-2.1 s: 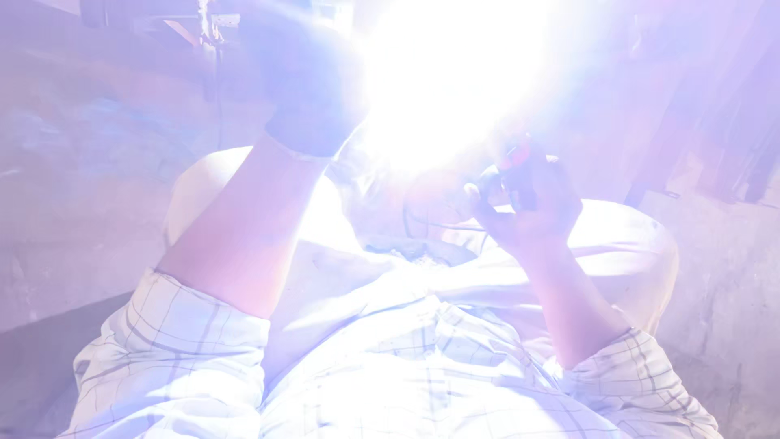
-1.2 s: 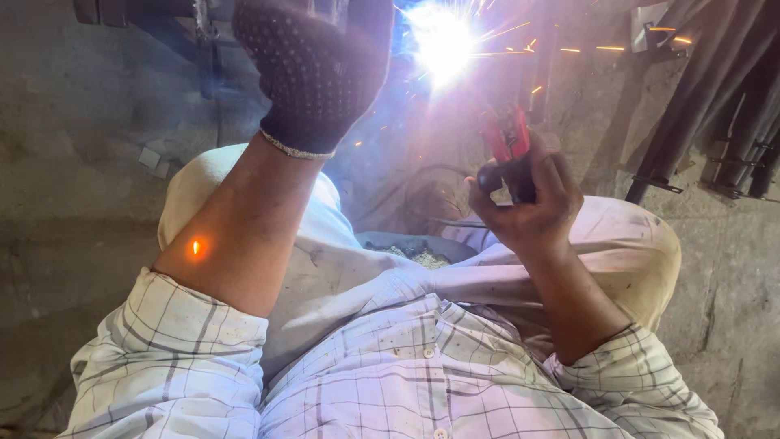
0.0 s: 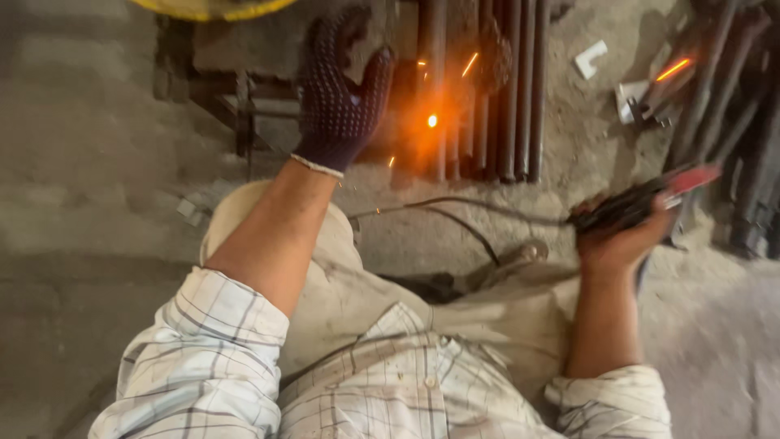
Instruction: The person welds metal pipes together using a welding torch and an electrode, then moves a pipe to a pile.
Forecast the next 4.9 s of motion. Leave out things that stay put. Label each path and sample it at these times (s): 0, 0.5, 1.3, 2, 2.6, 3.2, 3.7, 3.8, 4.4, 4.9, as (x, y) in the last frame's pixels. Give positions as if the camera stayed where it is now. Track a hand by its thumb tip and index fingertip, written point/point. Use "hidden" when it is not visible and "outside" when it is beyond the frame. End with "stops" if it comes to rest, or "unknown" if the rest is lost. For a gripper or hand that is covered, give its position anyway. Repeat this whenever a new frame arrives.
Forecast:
red and black electrode holder: (646, 199) (591, 198) (560, 239) (564, 266) (564, 268) (564, 245) (562, 226) (557, 225) stops
dark steel pipe with welded tab: (433, 63) (409, 18) outside hidden hidden hidden hidden hidden outside outside
dark steel pipe: hidden hidden hidden hidden (403, 70) (428, 65) (445, 28) (460, 8) (480, 29) outside
left hand: (385, 53)/(363, 17) outside outside outside (380, 166)/(370, 170) (406, 179)/(382, 156) (436, 142)/(409, 132) (461, 129)/(438, 126) (472, 126)/(475, 134) (434, 202)/(413, 167)
right hand: (661, 201)/(632, 190) (584, 190)/(579, 198) (552, 227)/(550, 231) (558, 255)/(552, 261) (555, 261)/(552, 265) (558, 243)/(553, 247) (552, 222)/(549, 227) (546, 216)/(544, 220) (542, 214)/(544, 221) (545, 208)/(547, 215)

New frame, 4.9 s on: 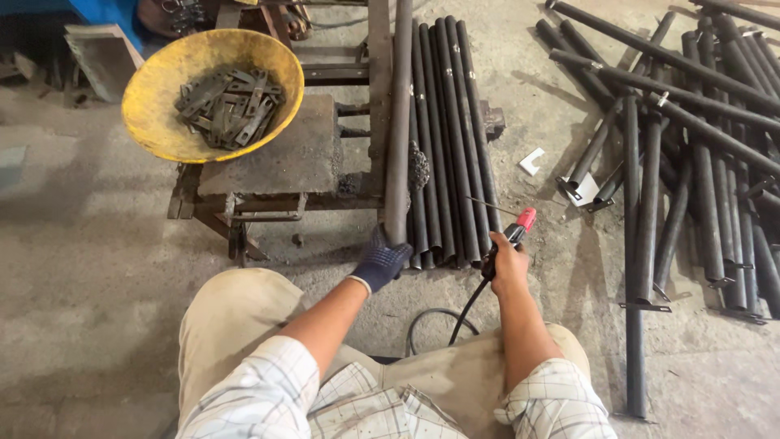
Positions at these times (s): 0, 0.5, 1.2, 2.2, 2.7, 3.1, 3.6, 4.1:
red and black electrode holder: (509, 239) (506, 236) (504, 231) (496, 217) stops
dark steel pipe: (399, 122) (368, 120) (366, 149) (367, 186) (383, 195) (381, 200) stops
left hand: (409, 247)/(392, 231) (402, 227)/(385, 212) (389, 211)/(378, 213) (330, 186)/(327, 209) (389, 216)/(391, 225) (388, 214)/(383, 222) (383, 215)/(381, 221) (382, 214)/(384, 222)
right hand: (494, 232)/(501, 239) (490, 233)/(497, 239) (491, 228)/(492, 233) (482, 218)/(489, 220) stops

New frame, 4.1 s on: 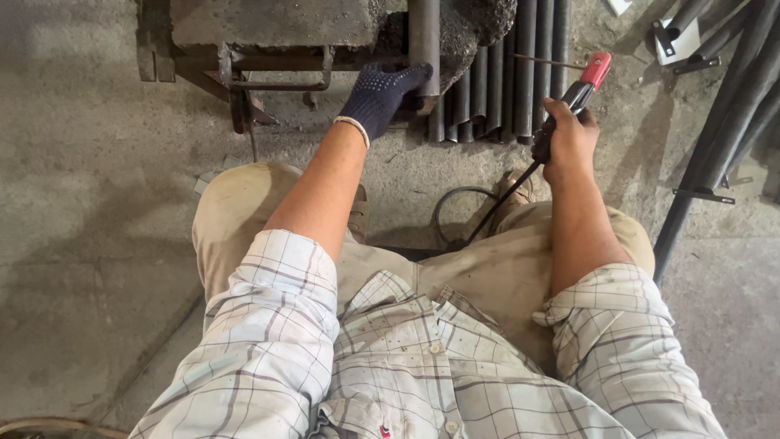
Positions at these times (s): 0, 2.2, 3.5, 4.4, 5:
red and black electrode holder: (572, 102) (580, 113) (474, 139) (463, 141) (461, 141)
dark steel pipe: (424, 49) (418, 64) hidden hidden hidden
left hand: (427, 68)/(423, 81) (346, 49)/(334, 59) (369, 98)/(370, 86) unknown
right hand: (551, 102)/(560, 110) (564, 111)/(564, 118) (444, 186)/(490, 119) (438, 187)/(479, 122) (436, 180)/(469, 117)

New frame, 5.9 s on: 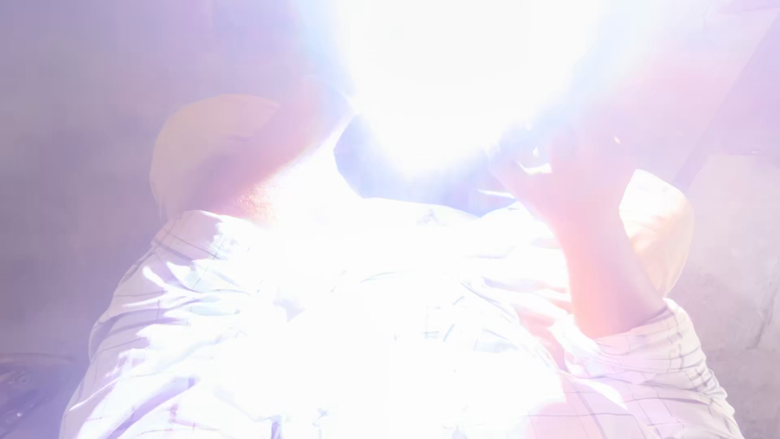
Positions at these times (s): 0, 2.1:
left hand: (401, 14)/(401, 2) outside
right hand: (494, 135)/(564, 61) (548, 109)/(561, 45)

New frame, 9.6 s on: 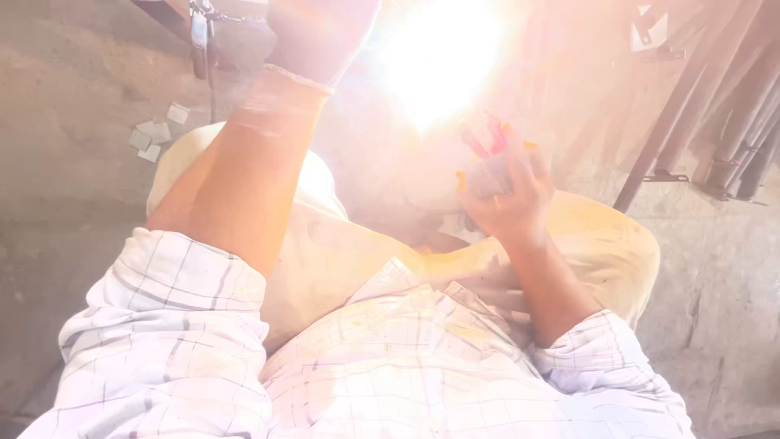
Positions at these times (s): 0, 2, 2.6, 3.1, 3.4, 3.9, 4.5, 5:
red and black electrode holder: (494, 159) (662, 115) (581, 133) (574, 139) (555, 140) (548, 172) (559, 189) (546, 202)
dark steel pipe: hidden (439, 17) outside outside outside outside outside hidden
small flat metal bracket: hidden hidden (438, 66) (421, 64) (412, 61) (579, 65) outside hidden
right hand: (460, 167)/(501, 122) (682, 118)/(663, 87) (588, 117)/(572, 123) (574, 125)/(571, 130) (549, 132)/(548, 134) (534, 167)/(539, 166) (545, 182)/(541, 188) (537, 194)/(535, 195)

